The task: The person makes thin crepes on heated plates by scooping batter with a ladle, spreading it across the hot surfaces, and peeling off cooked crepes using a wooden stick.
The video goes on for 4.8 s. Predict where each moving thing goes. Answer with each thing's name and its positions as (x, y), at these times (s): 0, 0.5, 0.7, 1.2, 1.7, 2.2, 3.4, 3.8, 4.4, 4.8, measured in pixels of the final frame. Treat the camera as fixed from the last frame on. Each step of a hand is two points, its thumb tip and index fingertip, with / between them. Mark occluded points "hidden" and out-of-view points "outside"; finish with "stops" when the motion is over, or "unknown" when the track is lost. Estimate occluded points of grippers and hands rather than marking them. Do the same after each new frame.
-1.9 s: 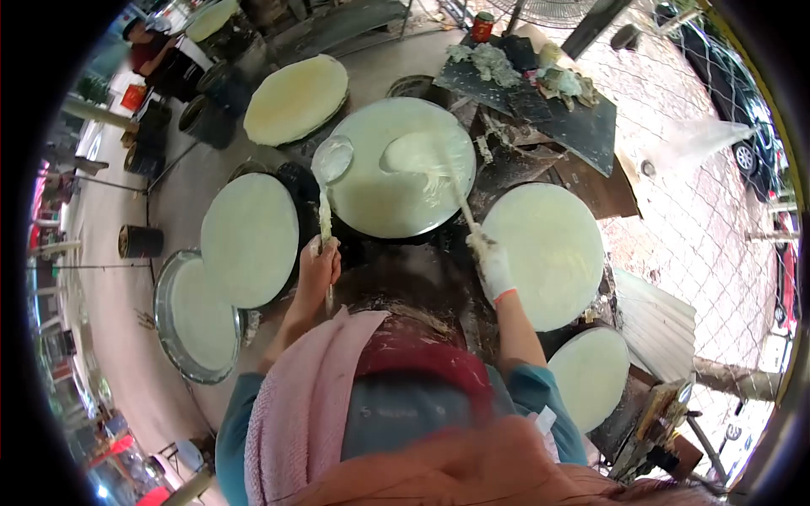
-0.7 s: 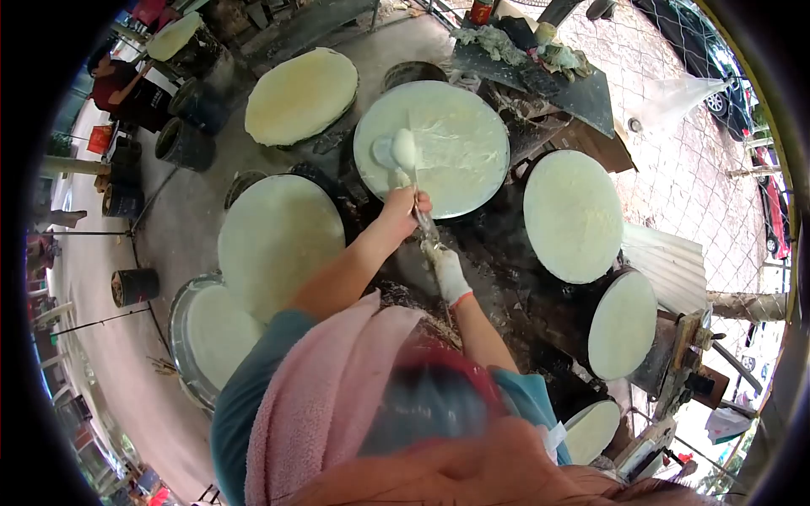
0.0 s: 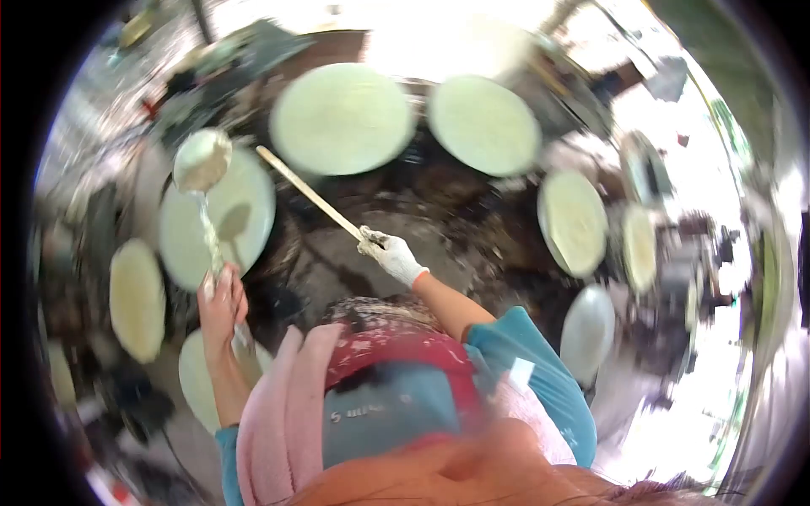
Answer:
metal ladle: (210, 230) (536, 226) (570, 211) (578, 158) (615, 183) (651, 252) (626, 302) (611, 295) (601, 309) (595, 314)
flat wooden stick: (319, 201) (554, 228) (555, 228) (664, 191) (673, 290) (668, 298) (598, 364) (603, 352) (615, 352) (609, 341)
thin browned crepe: (573, 223) (573, 223) (573, 223) (620, 197) (643, 243) (631, 246) stops
left hand: (224, 267)/(236, 272) (517, 232)/(531, 246) (556, 216)/(567, 230) (572, 160)/(575, 172) (612, 184)/(610, 196) (650, 256)/(644, 265) (615, 313)/(613, 308) (602, 304)/(598, 303) (592, 324)/(590, 326) (585, 332)/(581, 334)
right hand: (364, 243)/(360, 236) (557, 272)/(569, 259) (568, 256)/(574, 240) (660, 206)/(664, 202) (661, 274)/(663, 279) (648, 298)/(654, 306) (582, 374)/(581, 373) (590, 366)/(587, 363) (604, 375)/(602, 371) (602, 369)/(599, 364)

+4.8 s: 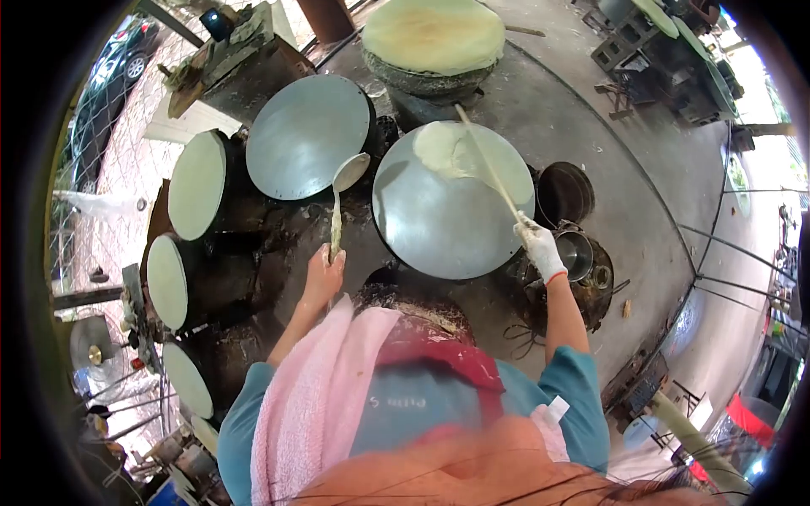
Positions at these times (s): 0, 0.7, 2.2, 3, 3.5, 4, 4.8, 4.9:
metal ladle: (337, 219) (327, 235) (273, 251) (306, 299) (316, 314) (338, 307) (370, 267) (389, 239)
flat wooden stick: (494, 176) (480, 190) (425, 257) (490, 249) (509, 192) (520, 270) (478, 261) (478, 262)
left hand: (341, 255)/(339, 262) (336, 266)/(331, 270) (277, 285)/(277, 289) (321, 327)/(324, 331) (336, 346)/(338, 349) (357, 335)/(357, 339) (377, 292)/(374, 301) (396, 256)/(393, 266)
right hand: (517, 224)/(515, 217) (517, 222)/(511, 212) (414, 272)/(406, 281) (492, 288)/(494, 293) (530, 245)/(542, 233) (505, 307)/(513, 294) (487, 296)/(487, 284) (491, 307)/(497, 291)

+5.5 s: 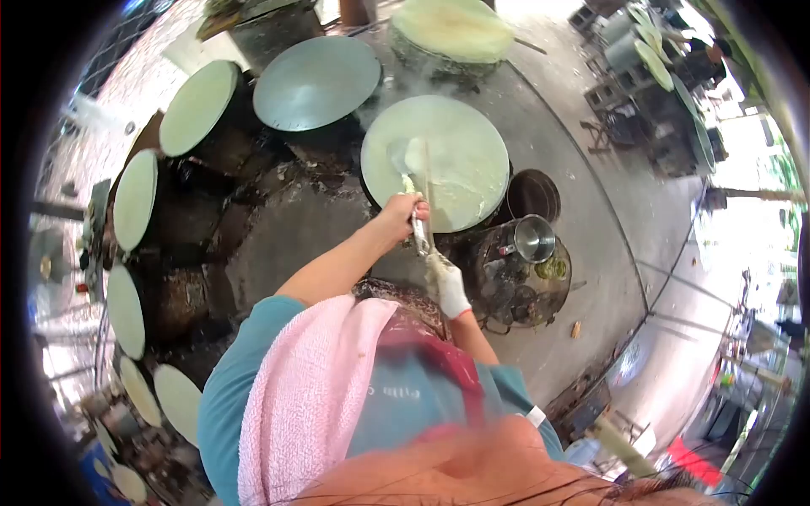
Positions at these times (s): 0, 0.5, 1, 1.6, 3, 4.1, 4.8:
metal ladle: (410, 190) (306, 306) (296, 478) (312, 456) (190, 468) (313, 59) (232, 60)
flat wooden stick: (429, 215) (476, 218) (271, 391) (300, 423) (274, 305) (358, 89) (340, 74)
left hand: (421, 196)/(422, 199) (305, 324)/(319, 327) (305, 476)/(308, 474) (318, 456)/(325, 456) (199, 472)/(207, 468) (311, 71)/(309, 72) (229, 74)/(226, 79)
right hand: (430, 261)/(428, 254) (478, 249)/(479, 237) (312, 397)/(302, 384) (330, 427)/(322, 413) (321, 330)/(318, 314) (343, 123)/(355, 119) (327, 96)/(334, 95)

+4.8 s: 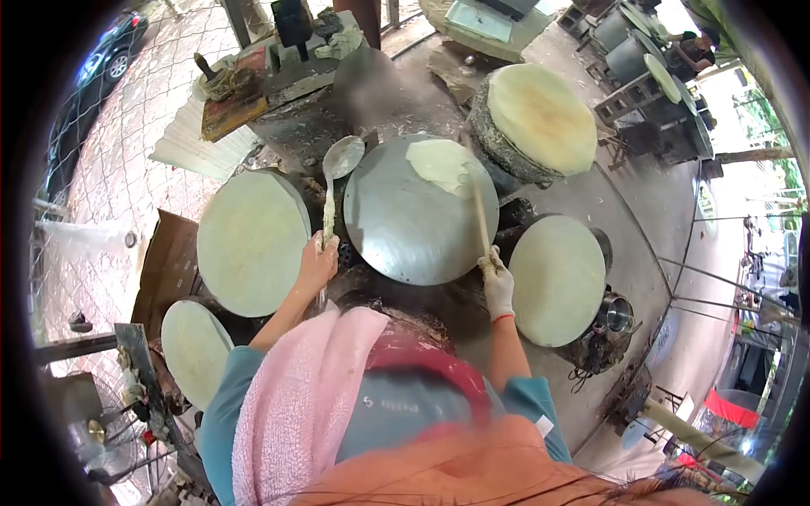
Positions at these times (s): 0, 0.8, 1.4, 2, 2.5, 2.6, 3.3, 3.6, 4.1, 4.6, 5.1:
metal ladle: (329, 213) (317, 238) (324, 254) (320, 255) (341, 254) (352, 283) (262, 290) (270, 303) (328, 320) (350, 306) (357, 295)
flat wooden stick: (482, 221) (472, 204) (434, 198) (428, 205) (436, 228) (435, 249) (390, 277) (391, 277) (442, 282) (472, 221) (499, 245)
left hand: (337, 238)/(335, 245) (332, 262)/(333, 271) (342, 275)/(342, 286) (331, 273)/(326, 282) (334, 286)/(329, 283) (342, 319)/(339, 313) (271, 323)/(272, 316) (281, 334)/(283, 334) (344, 350)/(345, 350) (364, 339)/(366, 338) (370, 328)/(370, 331)
right hand: (480, 256)/(480, 249) (490, 231)/(485, 229) (484, 230)/(478, 224) (479, 226)/(473, 221) (479, 245)/(472, 238) (490, 270)/(483, 258) (383, 275)/(387, 277) (389, 292)/(392, 295) (455, 306)/(461, 305) (491, 268)/(505, 254) (489, 280)/(494, 268)

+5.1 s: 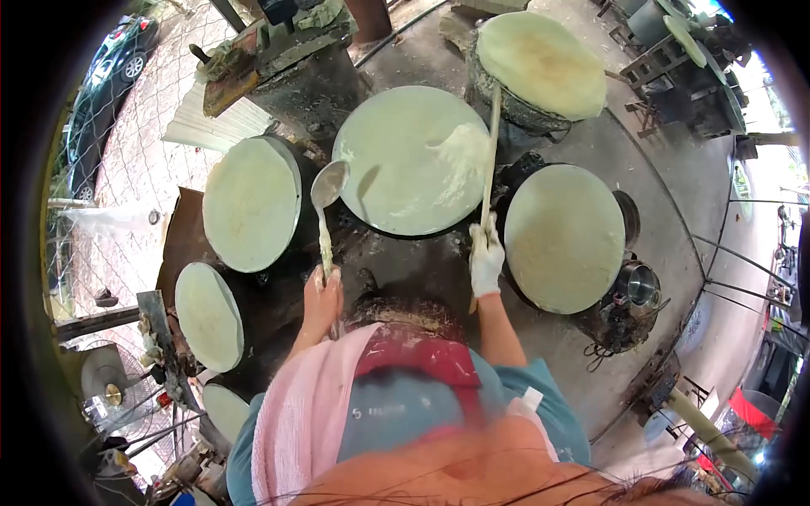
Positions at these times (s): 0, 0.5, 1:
metal ladle: (324, 238) (408, 135) (384, 170)
flat wooden stick: (487, 190) (474, 213) (446, 217)
left hand: (336, 272)/(338, 276) (413, 141)/(411, 149) (391, 177)/(391, 181)
right hand: (477, 228)/(484, 215) (484, 250)/(483, 241) (451, 240)/(449, 242)

